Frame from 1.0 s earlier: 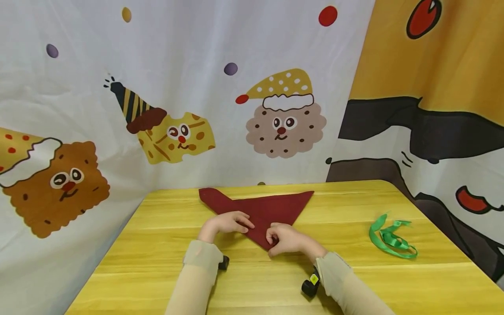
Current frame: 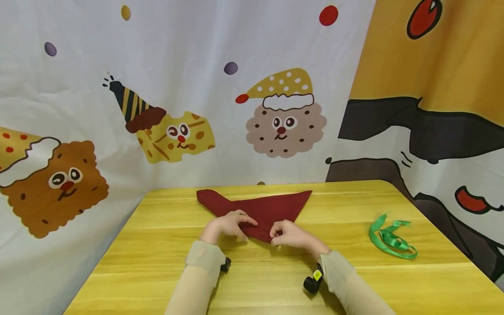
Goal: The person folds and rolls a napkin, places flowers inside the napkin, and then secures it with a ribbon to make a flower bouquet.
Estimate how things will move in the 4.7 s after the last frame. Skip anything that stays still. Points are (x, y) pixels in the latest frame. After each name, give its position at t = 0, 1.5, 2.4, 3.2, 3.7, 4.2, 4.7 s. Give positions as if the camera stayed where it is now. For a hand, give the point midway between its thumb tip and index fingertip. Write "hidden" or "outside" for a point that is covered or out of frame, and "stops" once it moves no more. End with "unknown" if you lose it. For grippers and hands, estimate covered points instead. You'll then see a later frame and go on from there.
left hand: (254, 234) (244, 237) (246, 226) (257, 214) (263, 218) (270, 230) (270, 232)
right hand: (274, 244) (270, 248) (271, 241) (278, 228) (281, 226) (283, 224) (281, 219)

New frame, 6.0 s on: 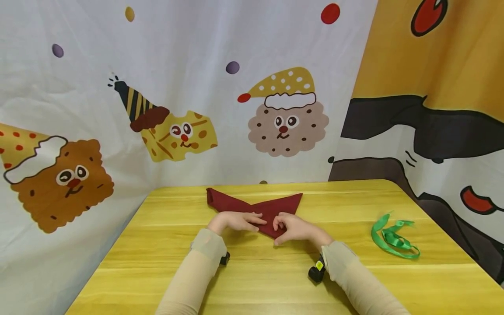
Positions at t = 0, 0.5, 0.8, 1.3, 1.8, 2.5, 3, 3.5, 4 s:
dark red cloth napkin: (262, 211) (262, 213) (262, 216) (263, 221) (263, 223) (262, 227) (259, 223) stops
left hand: (264, 228) (262, 234) (261, 237) (260, 239) (259, 235) (263, 226) (267, 217) (270, 213) (272, 213)
right hand: (277, 239) (277, 243) (278, 241) (277, 241) (278, 239) (283, 226) (287, 220) stops

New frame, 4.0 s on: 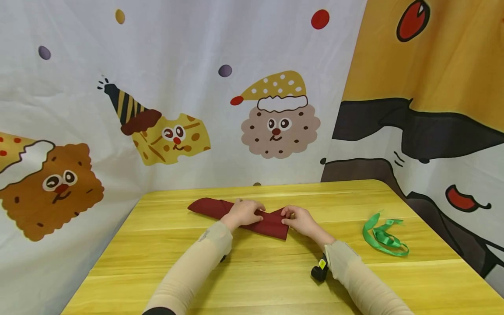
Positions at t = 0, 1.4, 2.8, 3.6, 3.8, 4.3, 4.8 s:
left hand: (266, 215) (266, 223) (265, 224) (264, 225) (264, 225) (264, 225) (261, 234)
right hand: (283, 220) (282, 227) (277, 236) stops

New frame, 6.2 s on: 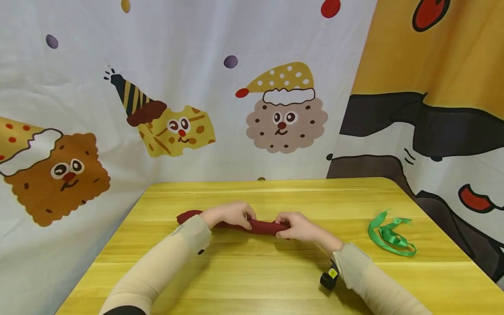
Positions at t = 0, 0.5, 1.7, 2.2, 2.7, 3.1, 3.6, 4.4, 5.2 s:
dark red cloth napkin: (254, 227) (249, 220) (264, 222) (266, 220) (266, 224) (265, 229) (264, 231) (260, 226) (258, 229)
left hand: (253, 229) (260, 210) (269, 216) (270, 218) (270, 223) (270, 228) (271, 233) (269, 239) (266, 244)
right hand: (278, 234) (281, 215) (283, 214) (283, 219) (285, 225) (286, 233) (285, 243) (281, 255) (274, 260)

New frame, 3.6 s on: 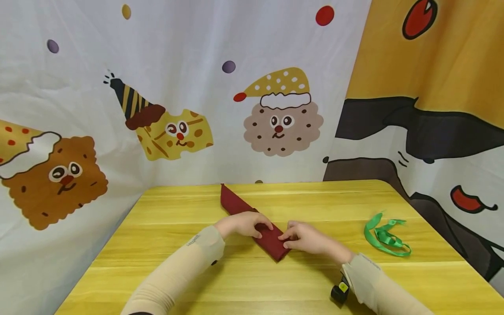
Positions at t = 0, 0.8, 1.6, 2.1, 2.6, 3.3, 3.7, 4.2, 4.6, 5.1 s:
dark red cloth napkin: (262, 231) (258, 227) (255, 229) (257, 228) (261, 231) (261, 233) (277, 229) stops
left hand: (268, 235) (267, 241) (264, 246) (266, 246) (270, 246) (270, 247) (271, 246) (285, 221) (315, 203) (345, 203)
right hand: (282, 244) (279, 256) (272, 261) (270, 262) (273, 263) (273, 263) (275, 261) (295, 239) (328, 216) (372, 218)

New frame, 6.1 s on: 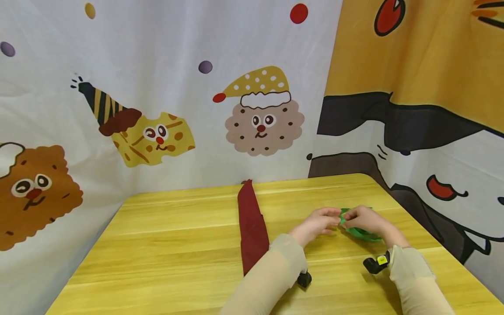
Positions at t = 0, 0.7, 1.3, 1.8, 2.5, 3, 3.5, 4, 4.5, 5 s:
green satin ribbon: (355, 230) (348, 229) (330, 225) (312, 209) (296, 201) (285, 211) (272, 211) (263, 211) (258, 211) (258, 208)
left hand: (344, 215) (341, 216) (320, 212) (306, 206) (274, 198) (250, 208) (224, 210) (209, 211) (197, 212) (188, 211)
right hand: (345, 226) (337, 222) (322, 218) (319, 213) (314, 203) (306, 212) (306, 209) (305, 210) (310, 211) (317, 206)

